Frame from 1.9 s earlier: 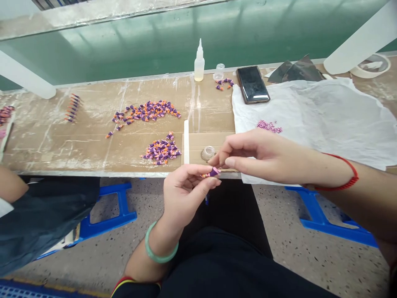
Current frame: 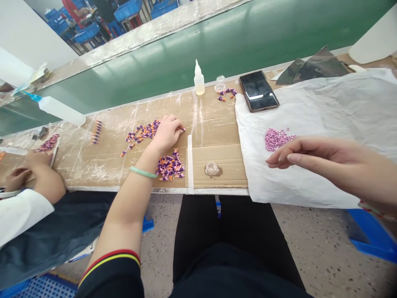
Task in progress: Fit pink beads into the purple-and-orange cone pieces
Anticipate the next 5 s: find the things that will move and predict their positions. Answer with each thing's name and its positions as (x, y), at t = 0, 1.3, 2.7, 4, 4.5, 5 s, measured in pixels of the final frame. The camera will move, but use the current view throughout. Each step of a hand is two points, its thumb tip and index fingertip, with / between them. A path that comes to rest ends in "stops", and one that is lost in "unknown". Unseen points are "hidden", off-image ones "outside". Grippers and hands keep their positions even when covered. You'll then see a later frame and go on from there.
purple-and-orange cone piece: hidden (254, 194) (269, 205) (219, 204) (216, 204) (204, 189)
left hand: (180, 130)/(181, 132) (260, 192)/(254, 197) (281, 200)/(265, 208) (226, 204)/(226, 210) (213, 203)/(216, 208) (207, 193)/(206, 189)
right hand: (282, 154)/(276, 164) (284, 165)/(288, 171) (277, 200)/(278, 209) (256, 191)/(265, 201) (221, 162)/(225, 166) (215, 167)/(220, 170)

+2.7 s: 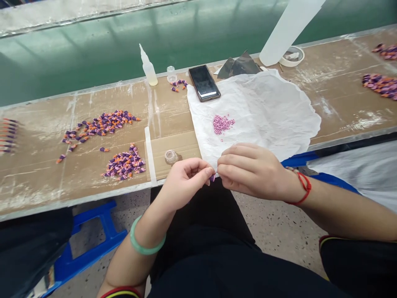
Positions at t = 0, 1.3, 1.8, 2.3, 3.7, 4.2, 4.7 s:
purple-and-orange cone piece: (213, 177) (179, 189) (177, 191) (162, 179) (155, 180) (159, 179) hidden
left hand: (219, 170)/(211, 181) (184, 187)/(185, 193) (175, 191)/(178, 194) (165, 182)/(164, 178) (159, 185)/(157, 180) (164, 185)/(159, 177) (134, 168)/(134, 166)
right hand: (218, 171)/(221, 179) (202, 168)/(208, 174) (177, 150)/(179, 153) (171, 155)/(174, 156) (163, 175)/(169, 184) (166, 173)/(174, 179) (182, 148)/(187, 155)

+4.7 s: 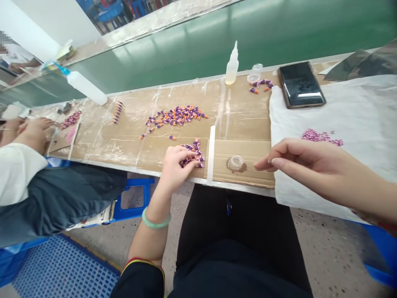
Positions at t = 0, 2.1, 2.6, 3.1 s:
left hand: (194, 159)/(195, 158) (147, 136)/(148, 134) (145, 133)/(146, 133) (195, 159)/(195, 159)

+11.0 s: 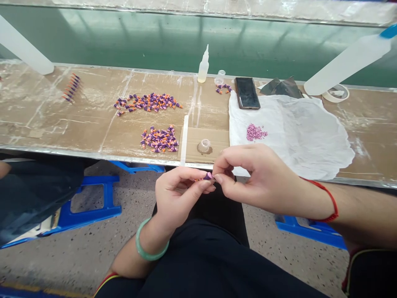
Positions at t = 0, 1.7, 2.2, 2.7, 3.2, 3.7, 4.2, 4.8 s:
purple-and-orange cone piece: hidden hidden (188, 166) (209, 170) (237, 175) (233, 175) (234, 171) (231, 170)
right hand: (221, 176)/(224, 187) (271, 143)/(266, 147) (252, 142)/(249, 146) (249, 144)/(250, 148) (246, 149)/(245, 154) (242, 156)/(239, 160) (246, 154)/(243, 158) (239, 155)/(238, 154)

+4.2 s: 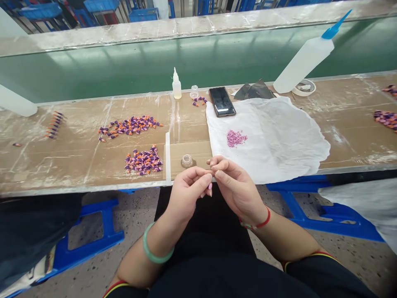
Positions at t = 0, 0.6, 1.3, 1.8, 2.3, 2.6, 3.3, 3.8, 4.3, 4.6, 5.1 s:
purple-and-orange cone piece: (210, 190) (208, 188) (193, 184) (185, 182) (181, 184) (178, 179) (175, 181) (178, 182) (179, 180) (183, 176) hidden
left hand: (217, 175)/(210, 182) (209, 175)/(208, 183) (203, 178)/(202, 184) (188, 182)/(187, 182) (186, 185)/(181, 186) (182, 181)/(178, 181) (180, 185)/(174, 184) (183, 186)/(177, 183) (184, 183)/(178, 181) (186, 179)/(183, 175) (136, 148)/(136, 147)
right hand: (216, 172)/(215, 175) (213, 172)/(211, 171) (211, 177)/(214, 185) (196, 156)/(200, 160) (191, 157)/(194, 160) (187, 159)/(191, 163) (182, 177)/(188, 183) (187, 179)/(189, 186) (188, 176)/(190, 185) (200, 157)/(197, 163) (217, 145)/(218, 152)

